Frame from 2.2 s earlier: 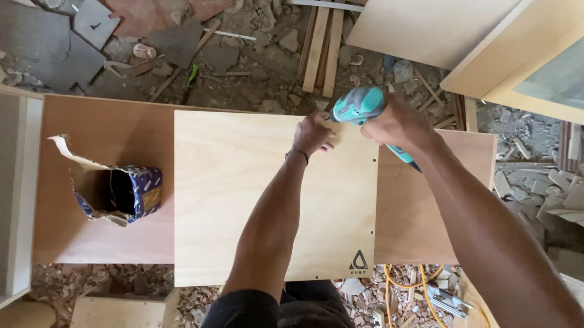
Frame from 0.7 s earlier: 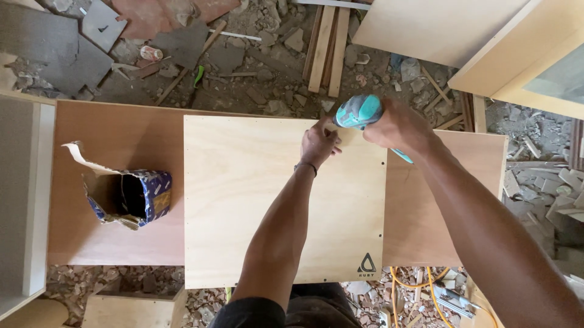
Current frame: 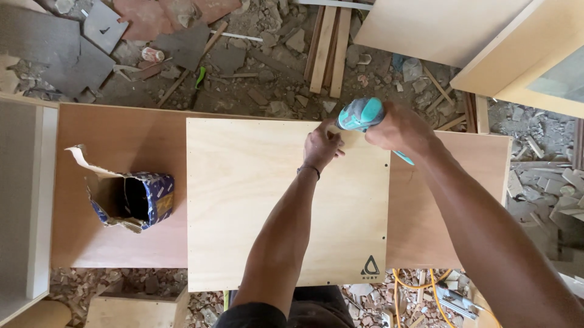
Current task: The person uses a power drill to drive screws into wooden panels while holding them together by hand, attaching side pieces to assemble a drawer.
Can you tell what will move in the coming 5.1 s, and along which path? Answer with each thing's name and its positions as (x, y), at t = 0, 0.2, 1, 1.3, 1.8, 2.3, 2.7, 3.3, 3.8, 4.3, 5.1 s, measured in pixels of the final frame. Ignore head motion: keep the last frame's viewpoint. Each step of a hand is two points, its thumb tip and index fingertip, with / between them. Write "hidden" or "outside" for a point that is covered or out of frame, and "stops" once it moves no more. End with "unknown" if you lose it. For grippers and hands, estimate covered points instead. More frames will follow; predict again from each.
teal cordless drill: (365, 117) (363, 118) (352, 185) (299, 238) (292, 245) (302, 232) (309, 251) (326, 237) (308, 173) (306, 162) (303, 160)
small black screw: hidden hidden hidden hidden hidden hidden (256, 201) (282, 178) (280, 116) stops
left hand: (338, 135)/(337, 120) (338, 136)/(337, 121) (145, 182)/(148, 178) (164, 180)/(166, 175) (169, 180)/(170, 178) (170, 191)/(161, 181) (249, 203)/(246, 190) (281, 175)/(289, 179) (283, 124)/(291, 115) (279, 117)/(292, 114) (279, 120)/(293, 118)
right hand: (375, 134)/(374, 130) (375, 133)/(373, 127) (348, 198)/(363, 165) (296, 252)/(312, 219) (287, 262)/(298, 229) (296, 256)/(298, 241) (300, 274)/(295, 250) (314, 256)/(312, 234) (303, 193)/(311, 164) (304, 182)/(311, 147) (302, 181)/(308, 145)

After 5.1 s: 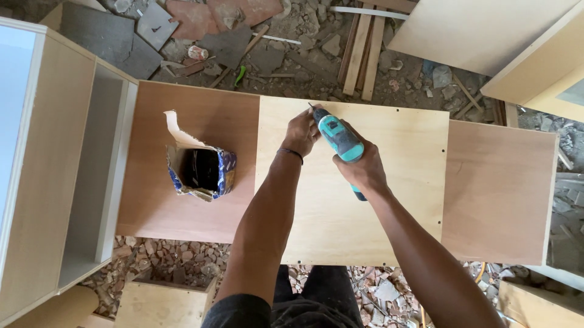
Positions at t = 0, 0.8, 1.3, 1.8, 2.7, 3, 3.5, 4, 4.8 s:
teal cordless drill: (339, 138) (339, 91) (336, 93) (332, 97) (333, 98) (332, 98) (330, 99) (328, 107) (307, 236)
torn blue cardboard screw box: (202, 170) (202, 170) (202, 170) (202, 170) (202, 170) (202, 170) (202, 170) (202, 170) (214, 176)
small black screw: (310, 105) (307, 108) hidden hidden hidden hidden hidden hidden (312, 131)
left hand: (312, 108)/(324, 107) (311, 124)/(310, 109) (314, 124)/(313, 109) (315, 124)/(312, 107) (315, 126)/(313, 103) (315, 125)/(312, 104) (315, 125)/(313, 107) (316, 125)/(314, 106) (224, 181)/(229, 178)
right hand: (339, 157)/(344, 124) (348, 114)/(349, 111) (352, 112)/(353, 115) (350, 109)/(351, 109) (348, 108)/(352, 109) (348, 109)/(352, 110) (347, 107)/(350, 109) (349, 120)/(340, 108) (306, 254)/(315, 211)

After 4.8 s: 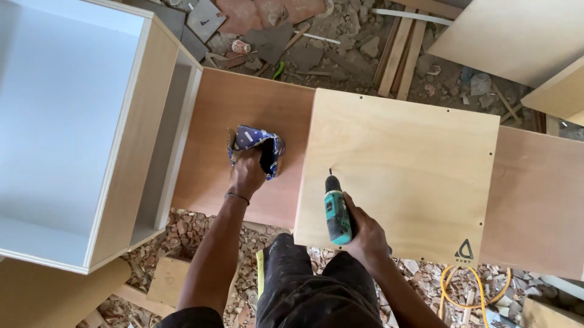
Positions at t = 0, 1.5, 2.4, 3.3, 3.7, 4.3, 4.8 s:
teal cordless drill: (338, 214) (345, 229) (354, 188) (354, 183) (355, 182) (358, 152) (344, 137)
torn blue cardboard screw box: (256, 151) (252, 168) stops
small black screw: hidden (303, 183) (325, 143) (326, 144) (327, 144) (318, 143) (309, 143)
left hand: (257, 163)/(261, 161) (294, 178)/(291, 170) (327, 147)/(336, 141) (327, 149)/(338, 144) (329, 149)/(339, 144) (318, 157)/(315, 151) (321, 162)/(312, 141)
right hand: (335, 232)/(347, 191) (335, 250)/(331, 227) (347, 206)/(344, 192) (349, 203)/(350, 189) (351, 200)/(358, 191) (356, 172)/(364, 173) (356, 155)/(364, 151)

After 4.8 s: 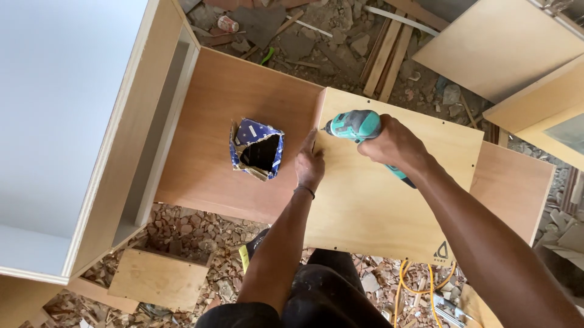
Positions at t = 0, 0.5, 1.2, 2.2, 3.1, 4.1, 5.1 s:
teal cordless drill: (359, 128) (358, 125) (358, 123) (354, 123) (363, 119) (368, 220) (356, 270)
torn blue cardboard screw box: (257, 149) (257, 149) (257, 149) (259, 143) (262, 142) (261, 150) (271, 147)
small black screw: (322, 129) (323, 128) (324, 128) hidden hidden (335, 132) (335, 132)
left hand: (321, 151)/(315, 129) (324, 149)/(316, 128) (316, 151)/(311, 139) (273, 145)/(274, 145) (270, 150)/(268, 148) (267, 157)/(268, 147) (305, 229)/(307, 224)
right hand: (369, 146)/(375, 143) (371, 144)/(375, 138) (369, 144)/(377, 134) (368, 141)/(374, 132) (371, 139)/(374, 131) (363, 242)/(358, 224) (355, 291)/(356, 269)

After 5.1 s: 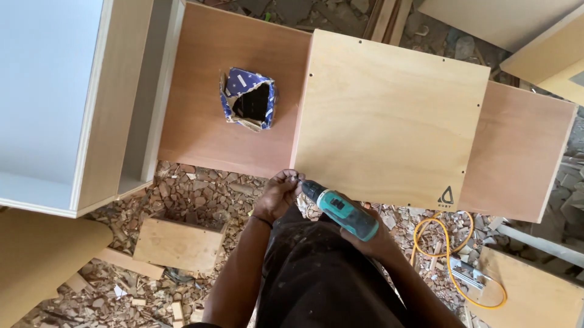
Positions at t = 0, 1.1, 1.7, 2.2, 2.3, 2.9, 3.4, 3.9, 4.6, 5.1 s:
teal cordless drill: (343, 212) (337, 195) (327, 184) (325, 167) (323, 159) (312, 154) (308, 157) (309, 158) (309, 155) (305, 157)
small black screw: (297, 180) (311, 155) (314, 153) (303, 148) (300, 146) (293, 144) stops
left hand: (294, 179)/(295, 174) (310, 158)/(320, 153) (313, 156)/(323, 151) (303, 162)/(294, 147) (309, 164)/(301, 145) (303, 162)/(298, 142) (308, 161)/(302, 143) (305, 163)/(301, 143) stops
right hand: (343, 232)/(344, 212) (338, 216)/(344, 178) (335, 202)/(338, 167) (340, 189)/(334, 145) (339, 180)/(329, 140) (332, 168)/(318, 138) (326, 167)/(311, 141) (327, 168)/(316, 142) (327, 167)/(315, 140) (328, 167)/(309, 140)

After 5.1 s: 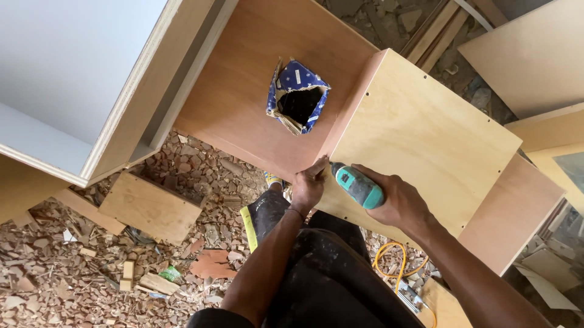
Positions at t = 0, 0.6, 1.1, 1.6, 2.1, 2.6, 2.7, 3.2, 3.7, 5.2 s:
teal cordless drill: (358, 186) (365, 197) (390, 251) (371, 235) (331, 121) (337, 123) (336, 142) (336, 142) (336, 142) hidden
plywood drawer with white interior: (419, 158) (419, 158) (419, 158) (419, 158) (419, 158) (419, 158) (419, 158) (415, 190) outside (469, 229)
left hand: (324, 175)/(328, 157) (324, 179)/(329, 157) (312, 181)/(315, 163) (311, 192)/(303, 184) (267, 93)/(265, 91) (269, 115)/(243, 89) (269, 120)/(243, 101) (319, 190)/(289, 158) (460, 249)/(488, 240) (392, 217)/(387, 184)
right hand: (364, 198)/(353, 164) (371, 204)/(355, 168) (377, 262)/(390, 226) (338, 234)/(330, 215) (365, 239)/(373, 216) (377, 251)/(382, 249) (382, 250)/(384, 255) (404, 252)/(405, 244) outside (405, 275)/(402, 275)

